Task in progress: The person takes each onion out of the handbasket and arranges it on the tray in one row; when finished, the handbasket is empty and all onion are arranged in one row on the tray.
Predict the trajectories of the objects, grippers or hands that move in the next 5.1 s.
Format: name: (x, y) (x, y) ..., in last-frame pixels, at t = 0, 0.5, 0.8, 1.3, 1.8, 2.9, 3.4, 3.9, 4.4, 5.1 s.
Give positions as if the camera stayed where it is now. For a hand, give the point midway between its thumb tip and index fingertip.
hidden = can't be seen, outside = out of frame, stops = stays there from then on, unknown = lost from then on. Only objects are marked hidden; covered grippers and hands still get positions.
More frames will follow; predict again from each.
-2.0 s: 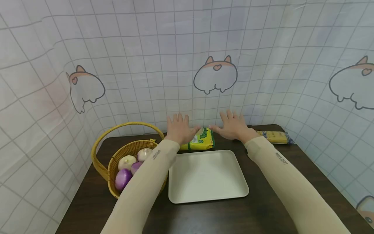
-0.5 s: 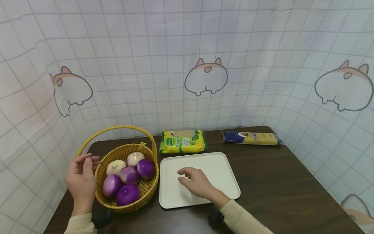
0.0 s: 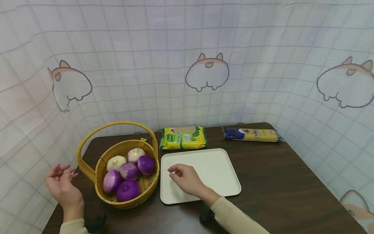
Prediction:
dark purple onion: (128, 191) (128, 191) (128, 191) (128, 191) (126, 191) (127, 188) (141, 175) (165, 167) (177, 165) (173, 167)
left hand: (68, 164) (99, 163) (102, 166) (103, 167) stops
right hand: (169, 170) (160, 166) (152, 170) (132, 183) (127, 187) (126, 184) (141, 172) (165, 164) (176, 161) (171, 164)

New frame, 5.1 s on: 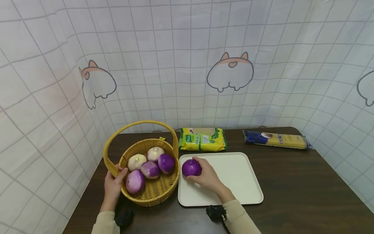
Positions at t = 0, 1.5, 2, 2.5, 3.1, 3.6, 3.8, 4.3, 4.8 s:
dark purple onion: (167, 163) (167, 163) (167, 163) (167, 163) (167, 163) (165, 163) (164, 165) (162, 170) (163, 173)
right hand: (189, 165) (190, 161) (191, 160) (190, 155) (164, 164) (164, 161) (164, 160) (160, 166) (163, 169)

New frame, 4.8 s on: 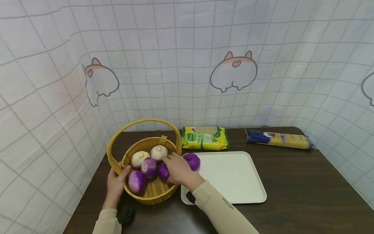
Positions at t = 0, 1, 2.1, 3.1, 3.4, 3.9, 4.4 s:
dark purple onion: (165, 171) (173, 162) (207, 157) (213, 160) stops
right hand: (165, 167) (171, 160) (204, 153) (211, 156) stops

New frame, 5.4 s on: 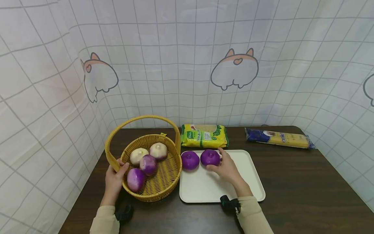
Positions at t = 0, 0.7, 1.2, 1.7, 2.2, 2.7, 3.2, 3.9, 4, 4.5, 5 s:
white and purple onion: (148, 165) (148, 165) (148, 165) (148, 165) (148, 164) (147, 166) (151, 168) (153, 166) (154, 166) (154, 168) (156, 163)
right hand: (212, 154) (190, 153) (167, 163) (151, 164) (151, 159) (149, 163) (149, 166) (152, 162) (153, 163) (155, 163) (155, 158)

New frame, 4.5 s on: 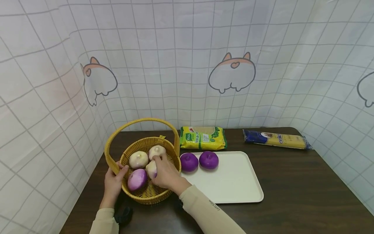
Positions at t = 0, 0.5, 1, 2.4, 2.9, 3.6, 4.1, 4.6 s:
white and purple onion: (154, 170) (155, 165) (172, 166) (217, 160) (230, 159) (237, 160) (234, 160) (231, 160)
right hand: (154, 165) (154, 160) (171, 162) (216, 157) (228, 155) (235, 156) (233, 157) (230, 158)

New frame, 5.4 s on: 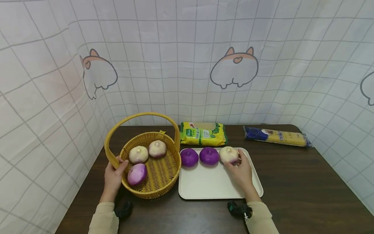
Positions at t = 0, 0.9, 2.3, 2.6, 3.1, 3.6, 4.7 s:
right hand: (230, 154) (234, 153) (162, 167) (155, 169) (147, 168) (140, 172) (139, 174)

